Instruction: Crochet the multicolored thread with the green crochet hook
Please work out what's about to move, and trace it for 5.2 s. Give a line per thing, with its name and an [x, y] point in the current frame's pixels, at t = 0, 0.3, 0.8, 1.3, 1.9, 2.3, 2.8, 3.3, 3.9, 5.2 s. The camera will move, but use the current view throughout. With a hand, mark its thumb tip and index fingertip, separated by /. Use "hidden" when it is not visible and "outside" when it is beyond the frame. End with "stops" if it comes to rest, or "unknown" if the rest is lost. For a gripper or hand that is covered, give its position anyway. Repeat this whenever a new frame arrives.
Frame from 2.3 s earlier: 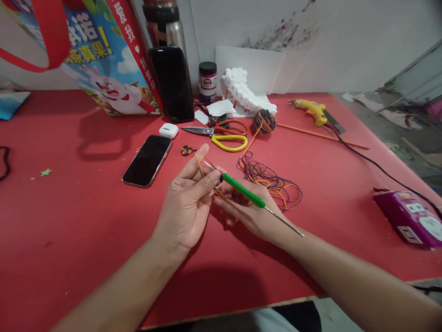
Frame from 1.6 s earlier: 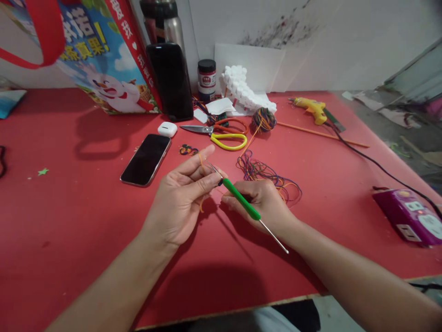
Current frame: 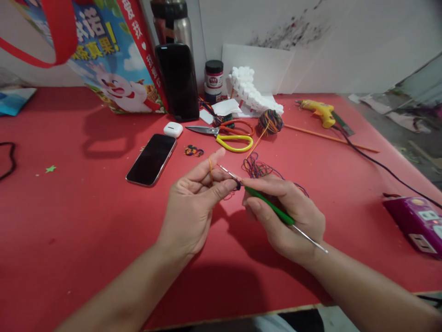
green crochet hook: [274, 208] [273, 203] [272, 201] [276, 201] [278, 204] [265, 210] [268, 202] [263, 210] [280, 207] [288, 199]
multicolored thread with crochet stitches: [238, 185] [238, 184] [237, 183] [233, 182] [232, 181] [237, 186] [237, 186] [235, 186] [234, 185] [225, 177]
left hand: [242, 180]/[226, 151] [241, 179]/[225, 153] [240, 177]/[225, 154] [237, 177]/[221, 153] [235, 175]/[219, 148] [243, 180]/[226, 154] [246, 183]/[226, 149] [246, 184]/[226, 153] [240, 182]/[224, 151] [233, 176]/[220, 147]
right hand: [246, 202]/[240, 185] [246, 194]/[241, 181] [246, 194]/[239, 181] [251, 195]/[242, 182] [253, 195]/[243, 182] [243, 197]/[232, 182] [241, 192]/[230, 182] [238, 194]/[228, 182] [255, 194]/[239, 187] [267, 192]/[257, 183]

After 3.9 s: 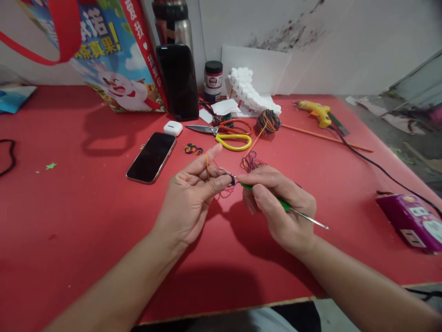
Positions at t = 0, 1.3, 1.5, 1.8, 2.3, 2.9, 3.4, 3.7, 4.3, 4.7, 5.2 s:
green crochet hook: [276, 200] [283, 193] [288, 192] [296, 192] [296, 187] [277, 179] [280, 180] [281, 180] [284, 182] stops
multicolored thread with crochet stitches: [232, 181] [224, 173] [222, 174] [221, 183] [227, 188] [226, 178] [227, 176] [226, 174] [219, 169] stops
left hand: [238, 177]/[223, 148] [232, 171]/[219, 144] [233, 174]/[223, 144] [229, 180]/[230, 153] [235, 182]/[236, 158] [236, 175]/[229, 155] [237, 174]/[228, 163] [236, 173]/[227, 163] [224, 166]/[220, 157] stops
right hand: [252, 189]/[237, 182] [264, 186]/[254, 177] [267, 186]/[258, 176] [272, 189]/[262, 181] [275, 185]/[269, 180] [267, 168]/[254, 165] [273, 165]/[254, 166] [275, 165]/[254, 165] [266, 171]/[254, 169] [263, 175]/[254, 170] [266, 171]/[256, 168]

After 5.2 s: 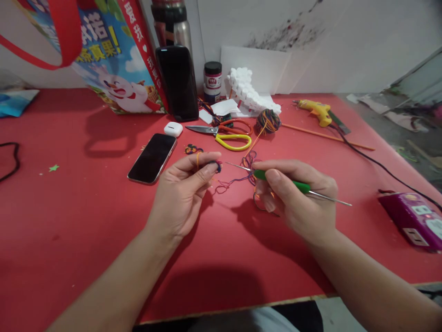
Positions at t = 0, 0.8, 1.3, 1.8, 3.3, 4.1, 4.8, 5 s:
green crochet hook: [286, 183] [285, 185] [281, 183] [277, 183] [277, 180] [290, 198] [286, 205] [285, 206]
multicolored thread with crochet stitches: [218, 168] [222, 171] [227, 176] [227, 175] [238, 188] [228, 186] [229, 177] [226, 175]
left hand: [224, 165]/[218, 155] [231, 168]/[221, 158] [238, 175]/[228, 165] [233, 172]/[223, 155] [243, 183]/[240, 163] [229, 186]/[242, 167] [245, 180]/[237, 158] [244, 176]/[238, 158]
right hand: [265, 171]/[255, 167] [263, 175]/[253, 170] [264, 176]/[253, 167] [265, 173]/[251, 166] [264, 172]/[252, 179] [254, 187]/[244, 195] [254, 196]/[240, 190] [254, 198]/[241, 191]

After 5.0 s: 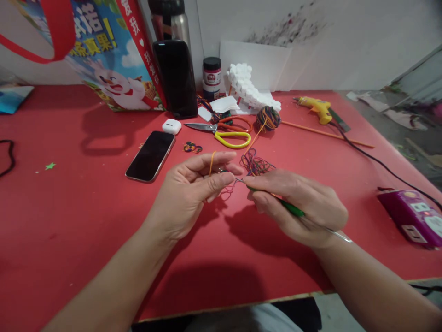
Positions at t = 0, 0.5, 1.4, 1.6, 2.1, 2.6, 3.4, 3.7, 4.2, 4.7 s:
green crochet hook: [285, 204] [277, 209] [279, 182] [284, 180] [300, 181] [299, 179] [268, 172] [271, 173] stops
multicolored thread with crochet stitches: [225, 172] [227, 172] [229, 173] [230, 174] [238, 188] [245, 200] [235, 174] [234, 174] [231, 173] [235, 175]
left hand: [243, 174]/[237, 155] [243, 171]/[234, 141] [237, 174]/[234, 143] [238, 175]/[235, 146] [243, 190]/[247, 161] [252, 201]/[260, 175] [238, 169]/[238, 152] [237, 171]/[236, 151] [227, 161]/[233, 152] [236, 173]/[233, 155]
right hand: [253, 195]/[240, 189] [250, 200]/[239, 190] [259, 178]/[253, 174] [261, 177]/[251, 169] [266, 183]/[261, 181] [279, 182]/[273, 184] [260, 168]/[254, 161] stops

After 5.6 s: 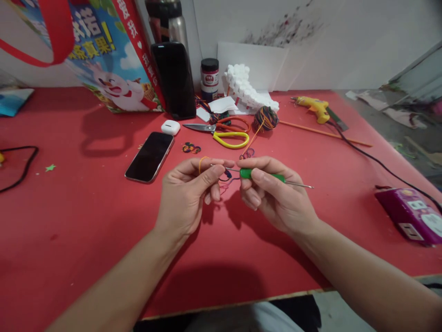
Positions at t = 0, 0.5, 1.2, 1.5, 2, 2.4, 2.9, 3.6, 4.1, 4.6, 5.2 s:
green crochet hook: [264, 176] [262, 179] [258, 172] [254, 172] [253, 171] [254, 172] [253, 174] [262, 174] [262, 202] [259, 208] [262, 206]
left hand: [229, 165]/[224, 168] [235, 174]/[226, 160] [233, 171]/[220, 152] [233, 170]/[220, 150] [228, 166]/[220, 152] [230, 169]/[219, 150] [230, 165]/[223, 157] [231, 168]/[217, 152] [235, 169]/[220, 150] [231, 167]/[217, 153] [236, 169]/[222, 147]
right hand: [251, 172]/[243, 165] [251, 174]/[243, 168] [255, 165]/[243, 161] [254, 163]/[241, 160] [250, 163]/[239, 160] [252, 163]/[240, 159] [249, 165]/[237, 161] [254, 162]/[242, 160] [238, 190]/[224, 174] [233, 199]/[220, 178] [238, 196]/[225, 177]

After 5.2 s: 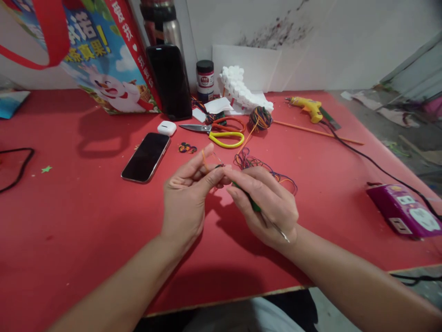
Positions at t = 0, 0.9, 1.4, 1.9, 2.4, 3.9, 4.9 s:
green crochet hook: [253, 202] [252, 205] [248, 205] [256, 187] [261, 186] [277, 173] [274, 177]
multicolored thread with crochet stitches: [220, 167] [217, 167] [219, 167] [218, 169] [213, 166] [210, 178] [208, 175]
left hand: [229, 167]/[215, 146] [229, 167]/[215, 144] [226, 167]/[214, 146] [226, 166]/[214, 144] [221, 164]/[210, 142] [223, 178]/[220, 160] [219, 173]/[217, 156]
right hand: [231, 193]/[218, 174] [227, 193]/[216, 177] [223, 202]/[215, 174] [237, 184]/[224, 168] [239, 182]/[233, 170] [255, 172]/[248, 173] [249, 175]/[243, 172]

